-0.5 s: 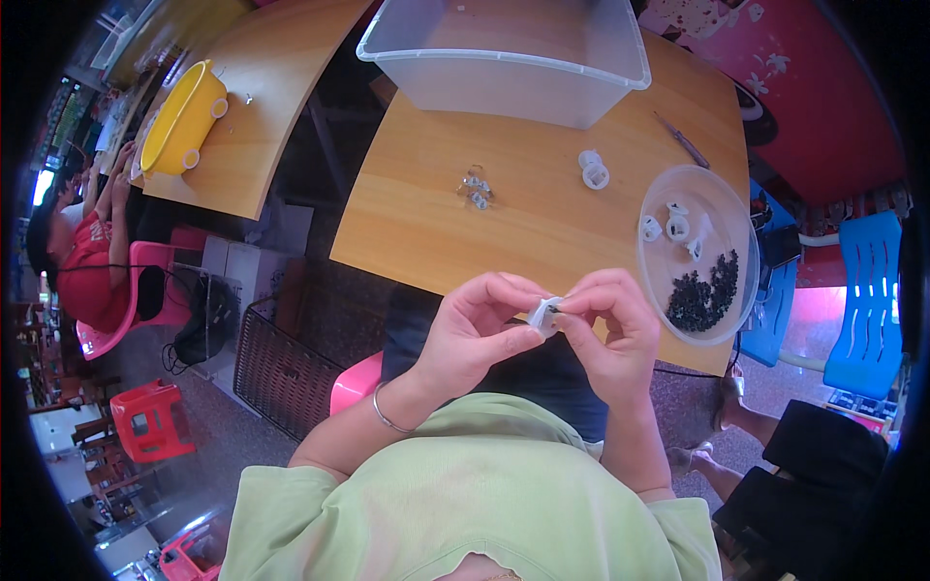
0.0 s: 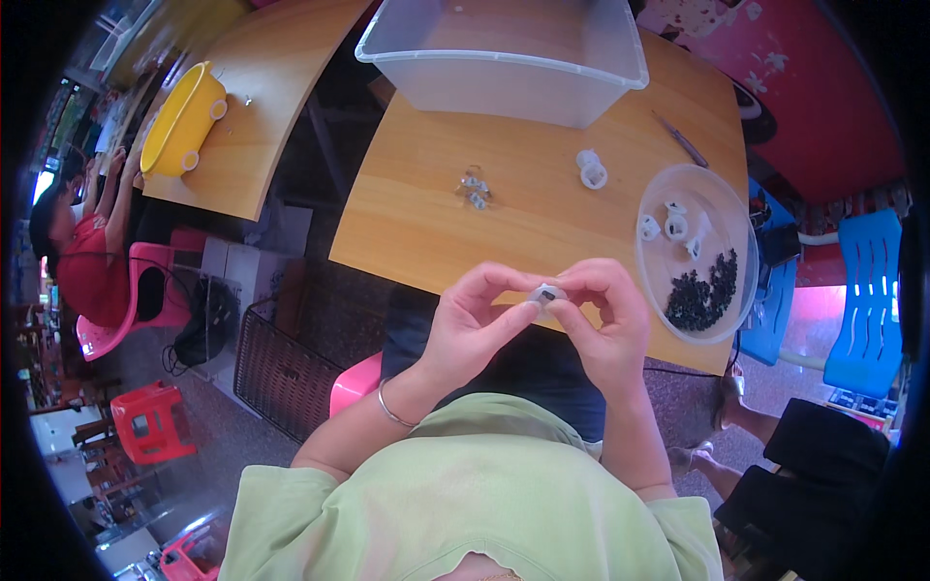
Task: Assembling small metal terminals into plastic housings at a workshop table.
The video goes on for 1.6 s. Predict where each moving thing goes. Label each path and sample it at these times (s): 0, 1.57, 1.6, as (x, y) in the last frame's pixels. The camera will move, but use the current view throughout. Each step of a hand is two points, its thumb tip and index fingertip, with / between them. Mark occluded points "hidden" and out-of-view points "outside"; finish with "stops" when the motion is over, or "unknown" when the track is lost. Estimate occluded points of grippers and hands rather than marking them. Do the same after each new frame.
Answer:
left hand: (537, 308)/(542, 289) (531, 318)/(527, 315) (530, 318)/(528, 315)
right hand: (557, 298)/(570, 278) (543, 316)/(563, 298) (544, 316)/(563, 300)

